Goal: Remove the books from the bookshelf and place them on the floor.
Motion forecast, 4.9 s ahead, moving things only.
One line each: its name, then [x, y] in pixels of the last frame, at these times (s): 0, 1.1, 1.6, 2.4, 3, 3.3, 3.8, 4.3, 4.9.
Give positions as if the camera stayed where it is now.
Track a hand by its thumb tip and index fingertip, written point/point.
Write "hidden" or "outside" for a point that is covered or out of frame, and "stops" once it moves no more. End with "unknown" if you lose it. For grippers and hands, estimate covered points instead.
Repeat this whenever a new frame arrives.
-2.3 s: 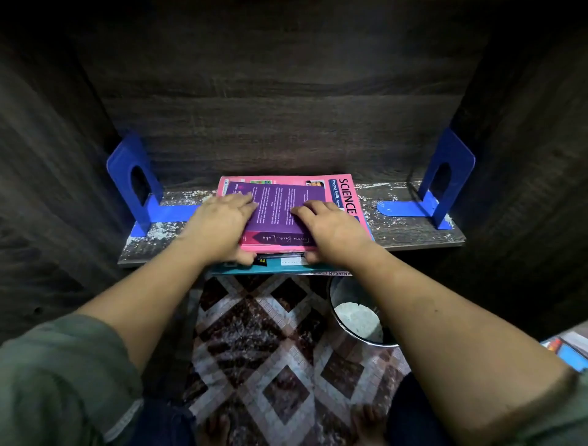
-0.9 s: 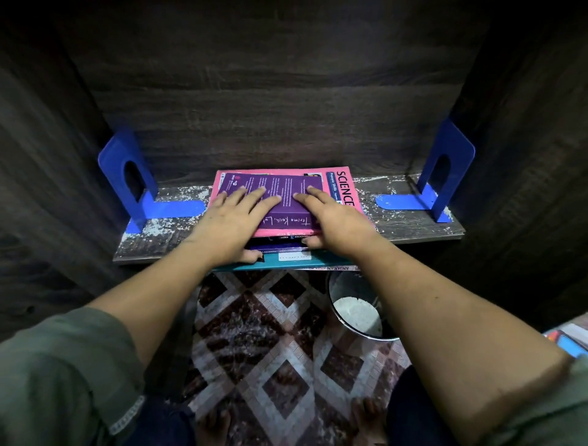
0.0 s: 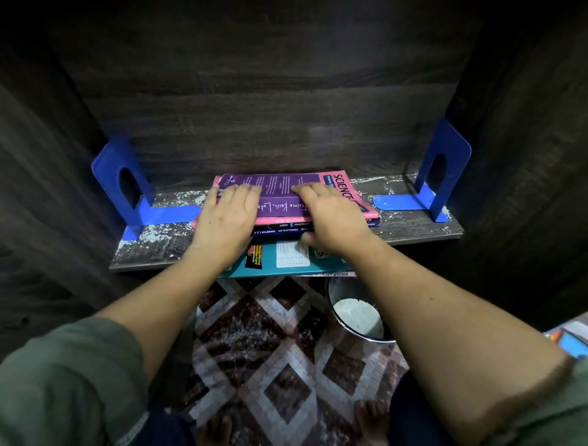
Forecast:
stack of purple and pink books: [283, 202] outside outside outside outside stops
teal book with white booklet: [280, 256] [280, 256] [280, 256] [280, 256] [280, 256] [280, 256] [282, 235] [284, 227] [284, 220]
left hand: [247, 243]/[250, 190] outside [581, 330]/[583, 323] [531, 332]/[580, 348] [403, 303]/[418, 278] [287, 285]/[273, 237] [251, 282]/[261, 243] [259, 273]/[262, 237] [275, 272]/[265, 229]
right hand: [302, 236]/[297, 182] outside outside outside [535, 353]/[532, 333] [378, 255]/[375, 232] [308, 278]/[299, 237] [303, 265]/[295, 240] [313, 243]/[298, 228]

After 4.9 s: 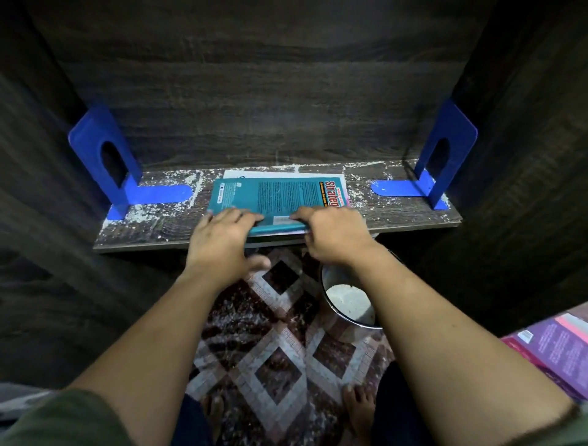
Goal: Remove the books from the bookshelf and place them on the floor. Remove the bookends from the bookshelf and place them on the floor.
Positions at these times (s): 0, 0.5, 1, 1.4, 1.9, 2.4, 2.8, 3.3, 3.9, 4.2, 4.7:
teal book with white booklet: [278, 202] [319, 118] [511, 331] outside outside outside [585, 367] stops
blue metal bookend: [437, 167] [437, 167] [437, 167] [437, 167] [437, 167] [437, 167] [437, 167] [433, 164] [359, 145] [340, 157] [340, 200]
left hand: [267, 256]/[258, 211] [257, 140]/[280, 112] [543, 316]/[550, 303] outside [565, 296]/[579, 314] [564, 307]/[557, 315] [368, 284]/[383, 260] [323, 245]/[315, 215] [293, 245]/[280, 216] [283, 239]/[272, 213] [262, 256]/[259, 227]
right hand: [308, 228]/[293, 212] [366, 164]/[358, 124] [566, 351]/[571, 336] outside outside [557, 401]/[566, 366] [494, 306]/[482, 283] [447, 156]/[452, 156] [378, 134]/[380, 132] [353, 154]/[353, 148] [354, 206]/[360, 190]

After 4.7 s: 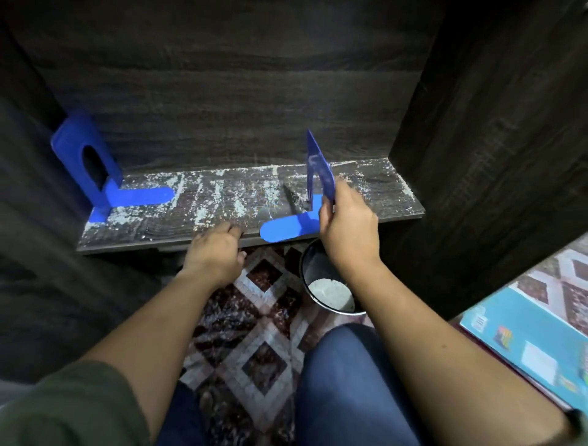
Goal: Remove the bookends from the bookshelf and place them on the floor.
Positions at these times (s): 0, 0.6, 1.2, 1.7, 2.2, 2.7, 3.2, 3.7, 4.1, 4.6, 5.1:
blue metal bookend: [314, 195] [286, 297] [275, 295] [277, 295] [283, 301] stops
blue metal bookend: [96, 175] [96, 175] [96, 175] [96, 175] [96, 175] [108, 173] [167, 173] [231, 251] [247, 311] [243, 300] [245, 301]
left hand: [245, 250]/[241, 224] [220, 243]/[222, 223] [215, 248]/[217, 221] [216, 244]/[220, 218] [221, 237]/[222, 219] [73, 150]/[63, 125] [148, 150]/[146, 110] [204, 252]/[212, 206] [229, 308]/[237, 285] [234, 284]/[226, 276] [246, 299]/[238, 295]
right hand: [326, 199]/[330, 185] [291, 306]/[291, 298] [281, 301]/[278, 290] [274, 305]/[287, 288] [291, 250]/[281, 211] [279, 236]/[275, 210] [279, 238]/[276, 216] [295, 248]/[286, 220] [288, 244]/[284, 217] [279, 233]/[280, 215] [286, 233]/[279, 210]

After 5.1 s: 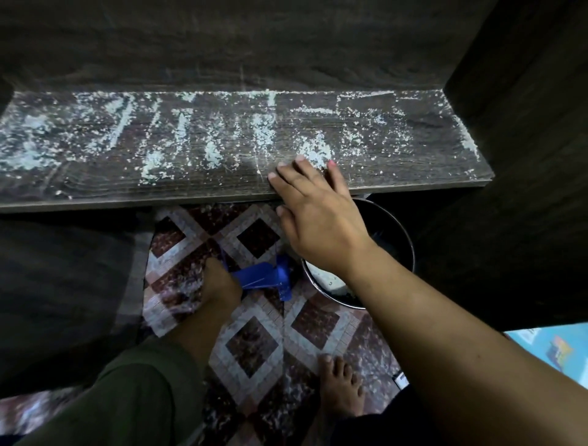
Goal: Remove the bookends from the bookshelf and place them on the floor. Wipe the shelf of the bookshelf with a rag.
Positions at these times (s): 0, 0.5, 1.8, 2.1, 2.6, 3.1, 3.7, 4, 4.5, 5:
light blue rag: hidden hidden hidden hidden [427, 128] [426, 116] [457, 128] [462, 126] [424, 123] [402, 140]
wood-patterned waste bin: [358, 257] [358, 257] [358, 257] [358, 257] [358, 257] [359, 263] [356, 260] [354, 267] [340, 269] [342, 269]
right hand: [279, 201]/[271, 163] [267, 201]/[275, 153] unknown

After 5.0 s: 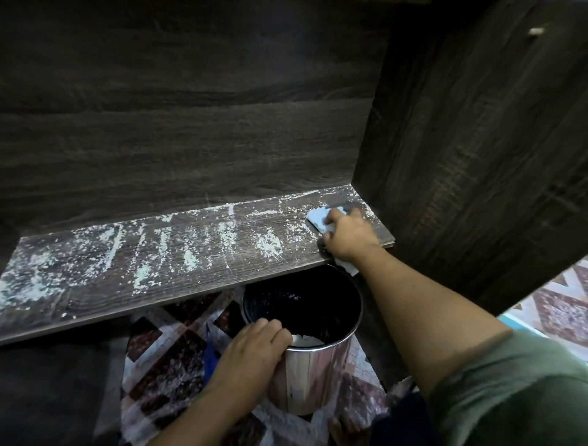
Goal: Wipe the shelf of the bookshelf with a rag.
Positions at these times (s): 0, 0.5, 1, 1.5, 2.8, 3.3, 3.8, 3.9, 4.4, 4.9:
light blue rag: [328, 225] [354, 221] [330, 225] [329, 206] [316, 239] [335, 216] [299, 208] [299, 214] [313, 216] [295, 215]
wood-patterned waste bin: [303, 331] [305, 325] [297, 335] [282, 341] [288, 350] [281, 337] [274, 336] [276, 337] [275, 347] [268, 344]
left hand: [279, 356]/[282, 354] [277, 348]/[284, 348] [271, 355]/[278, 352] [268, 348]/[277, 349] [272, 350]/[283, 340] [265, 345]/[277, 339] [266, 338]/[276, 336] [265, 349]/[275, 338] [267, 358]/[275, 343] [265, 353]/[272, 345]
right hand: [328, 228]/[329, 218] [346, 227]/[354, 215] [327, 228]/[333, 214] [325, 207]/[328, 195] [316, 241]/[319, 227] [328, 227]/[337, 214] [305, 218]/[301, 207] [303, 226]/[299, 212] [315, 215]/[312, 210] [303, 233]/[288, 214]

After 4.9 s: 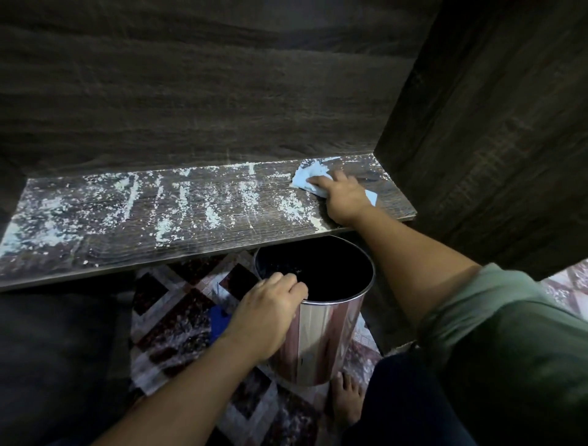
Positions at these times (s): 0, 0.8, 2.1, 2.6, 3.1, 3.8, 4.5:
light blue rag: [318, 180] [317, 206] [295, 185] [300, 232] [302, 212] [316, 231] [285, 168]
wood-patterned waste bin: [314, 302] [316, 309] [314, 315] [312, 314] [309, 308] [318, 310] [312, 299]
left hand: [289, 313]/[298, 306] [289, 322]/[300, 310] [284, 337]/[296, 318] [280, 329]/[295, 314] [288, 334]/[300, 315] [303, 322]/[306, 317] [289, 324]/[305, 303]
right hand: [325, 200]/[310, 179] [319, 212]/[317, 194] [299, 190]/[290, 173] [307, 236]/[291, 227] [310, 220]/[302, 204] [325, 236]/[319, 222] [293, 182]/[282, 165]

